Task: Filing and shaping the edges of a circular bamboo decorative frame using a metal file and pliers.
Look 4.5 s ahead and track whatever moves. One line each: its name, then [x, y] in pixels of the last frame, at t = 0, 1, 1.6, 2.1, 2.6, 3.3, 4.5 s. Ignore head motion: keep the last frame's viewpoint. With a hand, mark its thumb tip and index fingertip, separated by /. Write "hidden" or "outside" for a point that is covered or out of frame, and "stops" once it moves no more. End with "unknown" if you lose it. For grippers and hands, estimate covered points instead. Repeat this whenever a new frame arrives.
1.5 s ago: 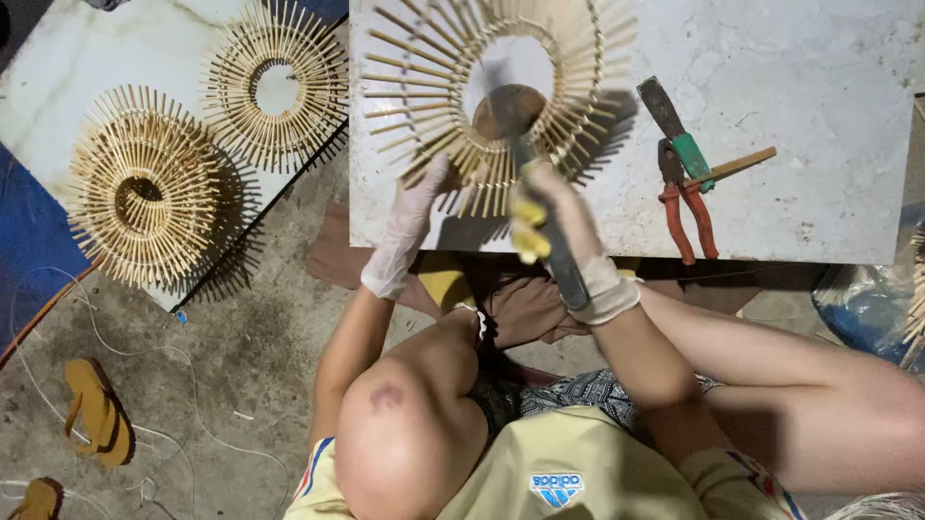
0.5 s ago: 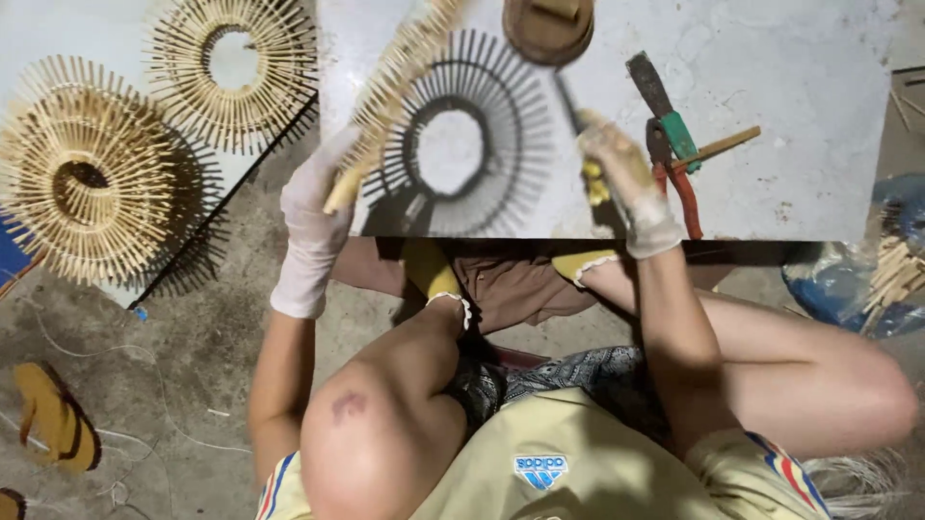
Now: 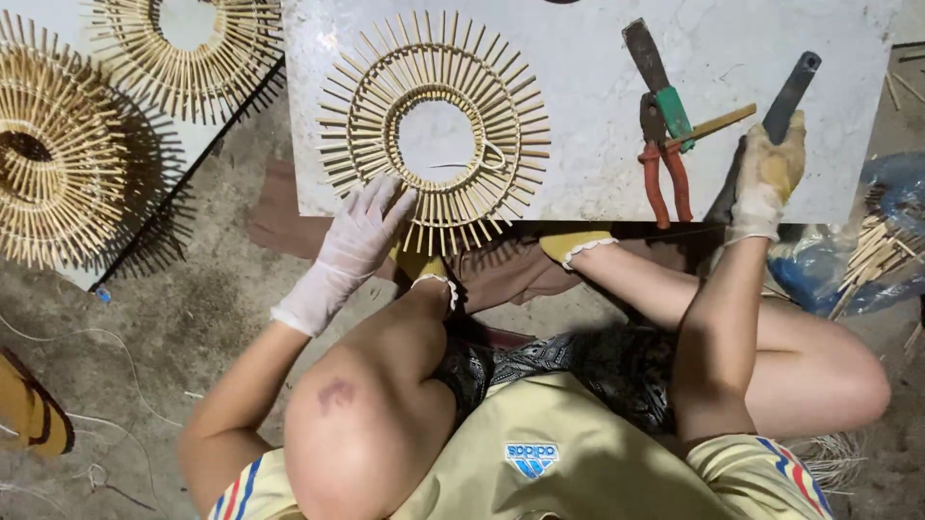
circular spoked bamboo frame: [435, 136] [461, 147] [471, 154] [468, 160] [396, 117] [469, 113] [472, 106]
flat dark metal file: [763, 144] [762, 122] stops
round brown wooden disc with handle: [494, 77] [494, 77] [494, 77] [494, 77] [494, 77] [494, 77] [483, 96]
left hand: [393, 224]/[409, 190] [478, 168]/[448, 98] [440, 190]/[411, 142] [423, 167]/[404, 129] [332, 117]/[321, 90] [417, 116]/[407, 86] [489, 112]/[476, 84]
right hand: [758, 129]/[800, 107] [556, 240]/[524, 237] [445, 123]/[481, 103] [476, 75]/[493, 77] unknown

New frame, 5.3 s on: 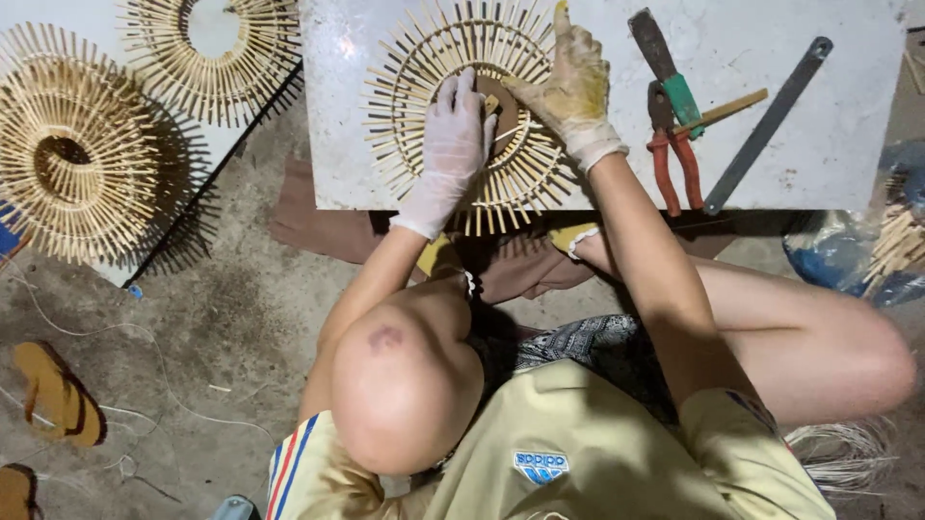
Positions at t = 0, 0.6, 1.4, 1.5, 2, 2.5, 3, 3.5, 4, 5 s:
circular spoked bamboo frame: [481, 118] [479, 133] [480, 134] [479, 133] [482, 139] [472, 142] [475, 142] [462, 150] [460, 151] [452, 150]
flat dark metal file: [767, 127] [773, 135] [797, 132] [805, 131] [593, 211] [636, 200] [575, 220] [613, 217] [605, 206] [585, 196]
round brown wooden disc with handle: [487, 113] [486, 132] [490, 134] [489, 135] [488, 141] [474, 147] [470, 149] [461, 154] stops
left hand: [491, 120]/[476, 94] [527, 172]/[504, 97] [523, 166]/[493, 89] [523, 168]/[489, 89] [523, 180]/[485, 93] [500, 210]/[469, 117] [503, 211]/[478, 132] [465, 220]/[465, 134] [482, 213]/[451, 127] [474, 178]/[448, 103]
right hand: [507, 86]/[571, 0] [761, 126]/[797, 116] [794, 127]/[845, 87] [802, 127]/[837, 93] [581, 194]/[589, 142] [606, 189]/[624, 138] [572, 218]/[571, 159] [577, 214]/[576, 163] [575, 192]/[579, 151] [565, 176]/[571, 133]

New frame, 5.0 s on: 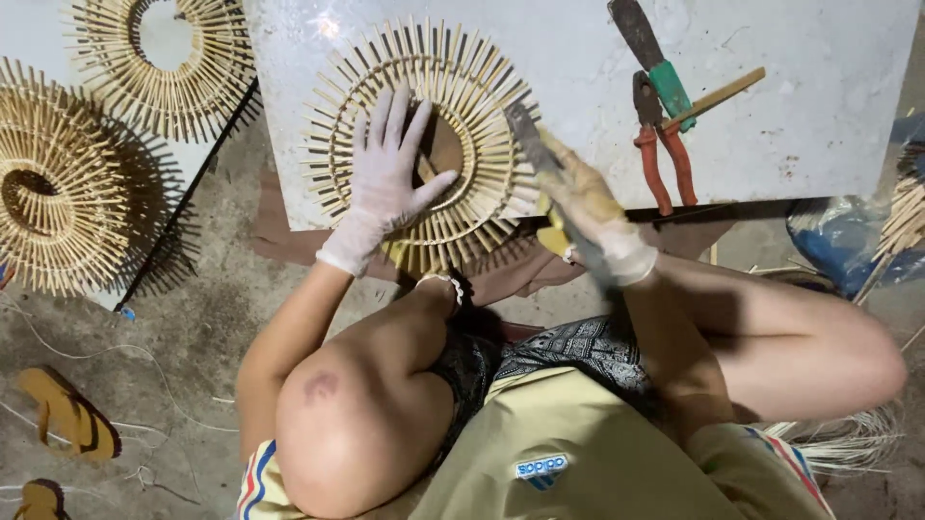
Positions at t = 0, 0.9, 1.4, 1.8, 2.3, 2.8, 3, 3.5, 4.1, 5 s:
circular spoked bamboo frame: [426, 147] [426, 143] [421, 136] [423, 138] [420, 133] [417, 134] [419, 126] [420, 140] stops
flat dark metal file: [562, 198] [568, 192] [601, 166] [574, 193] [575, 195] [581, 212] [579, 217] [548, 221] [567, 202] [567, 199]
round brown wooden disc with handle: [429, 152] [430, 146] [422, 140] [426, 143] [422, 138] [416, 137] [422, 129] [424, 143] [424, 143] [424, 151]
left hand: [452, 175]/[419, 99] [454, 167]/[431, 90] [454, 152]/[407, 79] [455, 149]/[423, 83] [448, 138]/[395, 73] [429, 138]/[387, 75] [440, 142]/[423, 77] [450, 150]/[417, 92] [447, 149]/[408, 95] [442, 151]/[399, 100]
right hand: [548, 170]/[555, 123] [557, 147]/[563, 102] [570, 147]/[577, 98] [557, 171]/[569, 126] [555, 175]/[571, 124] [562, 190]/[575, 140] [562, 192]/[575, 141] [543, 189]/[558, 144] [550, 176]/[569, 133] [539, 174]/[549, 131]

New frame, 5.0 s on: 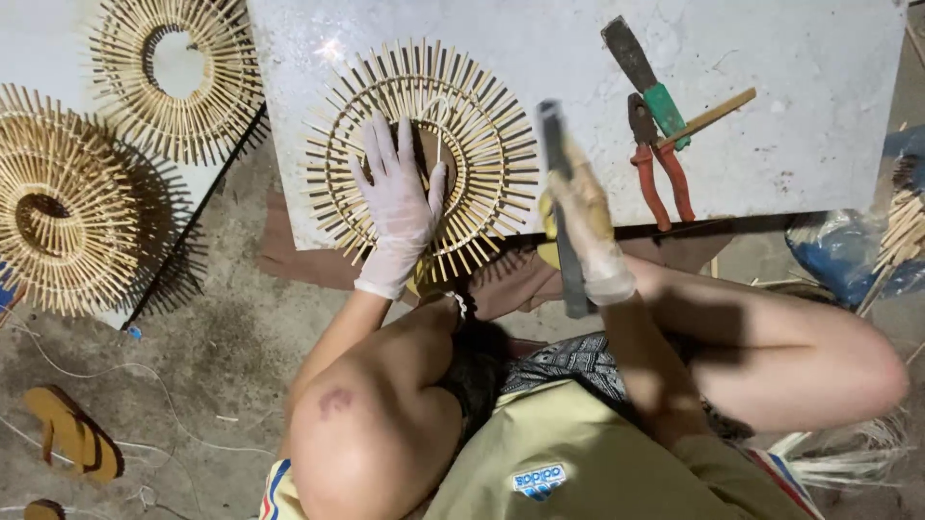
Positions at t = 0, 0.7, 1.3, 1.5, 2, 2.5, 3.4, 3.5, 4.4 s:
flat dark metal file: [564, 208] [565, 200] [547, 209] [540, 201] [589, 197] [584, 188] [575, 185] [598, 188] [577, 195]
round brown wooden disc with handle: [423, 165] [422, 168] [419, 163] [420, 163] [415, 163] [435, 160] [427, 147] stops
left hand: [441, 165]/[399, 117] [439, 164]/[394, 118] [438, 164]/[392, 119] [437, 165]/[390, 120] [438, 180]/[398, 112] [464, 171]/[424, 110] [454, 153]/[407, 98] [448, 153]/[393, 95] [451, 149]/[429, 94]
right hand: [536, 185]/[545, 143] [534, 176]/[549, 132] [532, 170]/[546, 128] [536, 159]/[549, 113] [564, 168]/[578, 121] [557, 157]/[564, 109] [557, 155]/[561, 107] [571, 164]/[577, 116] [558, 197]/[546, 159]

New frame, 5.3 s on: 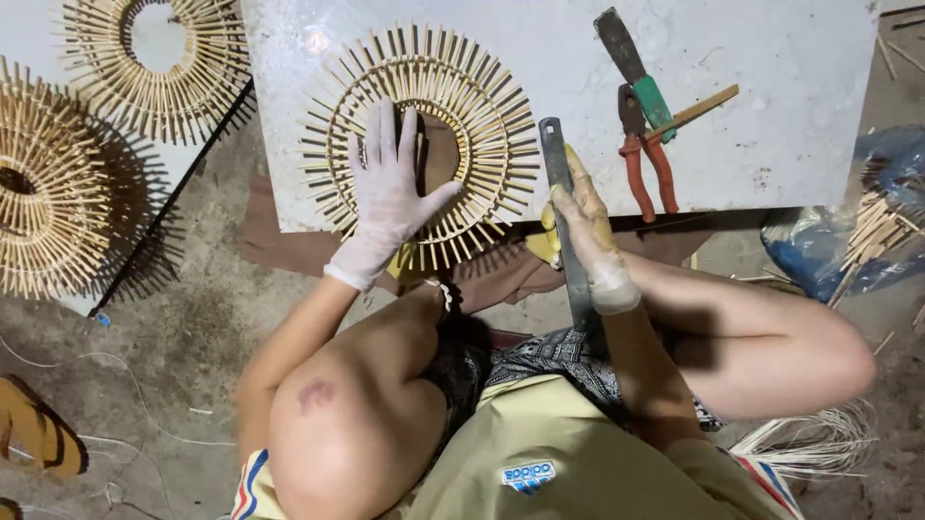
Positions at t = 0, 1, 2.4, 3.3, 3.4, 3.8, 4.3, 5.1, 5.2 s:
circular spoked bamboo frame: [421, 147] [421, 139] [418, 135] [423, 136] [428, 133] [414, 130] [432, 132] stops
flat dark metal file: [568, 225] [563, 194] [558, 204] [562, 217] [548, 227] [603, 186] [746, 110] [577, 122] [578, 122]
round brown wooden disc with handle: [423, 152] [421, 145] [421, 139] [425, 141] [429, 136] [415, 134] [432, 135] stops
short flat bamboo stick: [692, 113] [692, 113] [692, 113] [692, 113] [692, 113] [692, 113] [711, 89] hidden hidden
left hand: [454, 178]/[405, 107] [457, 176]/[392, 113] [449, 148]/[408, 86] [445, 159]/[406, 94] [449, 160]/[417, 97] [410, 146]/[353, 94] [178, 144]/[170, 117] [446, 150]/[420, 93] [445, 150]/[420, 93]
right hand: [553, 192]/[570, 146] [545, 161]/[551, 117] [535, 173]/[544, 130] [543, 186]/[555, 137] [537, 178]/[551, 134] [577, 156]/[587, 125] [736, 121]/[744, 113] [560, 126]/[547, 107] [559, 129]/[547, 107]

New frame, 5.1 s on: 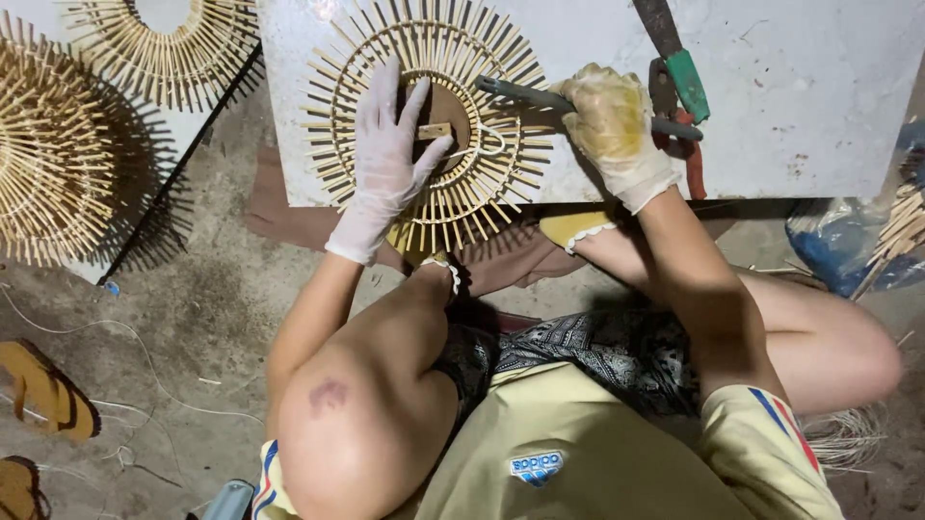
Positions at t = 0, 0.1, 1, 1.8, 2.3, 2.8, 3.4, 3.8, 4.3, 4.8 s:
circular spoked bamboo frame: [429, 123] [430, 123] [427, 113] [426, 113] [423, 111] [425, 117] [420, 108] [422, 111] [420, 102] [423, 112]
flat dark metal file: [587, 108] [587, 108] [583, 139] [587, 152] [597, 138] [580, 154] [590, 147] [584, 145] [595, 143] [585, 140]
round brown wooden disc with handle: [432, 124] [433, 124] [430, 112] [428, 111] [423, 111] [426, 117] [420, 108] [423, 109] [420, 102] [426, 111]
left hand: [448, 137]/[420, 76] [447, 137]/[420, 76] [439, 123]/[413, 63] [439, 130]/[408, 68] [432, 139]/[389, 87] [440, 137]/[416, 71] [434, 141]/[381, 76] [444, 132]/[405, 65] [432, 141]/[379, 85] [448, 127]/[402, 61]
right hand: [568, 113]/[555, 92] [568, 115]/[555, 92] [558, 147]/[554, 115] [561, 151]/[562, 132] [573, 133]/[577, 123] [556, 154]/[558, 133] [568, 146]/[572, 128] [559, 149]/[559, 126] [571, 142]/[573, 123] [560, 142]/[560, 120]

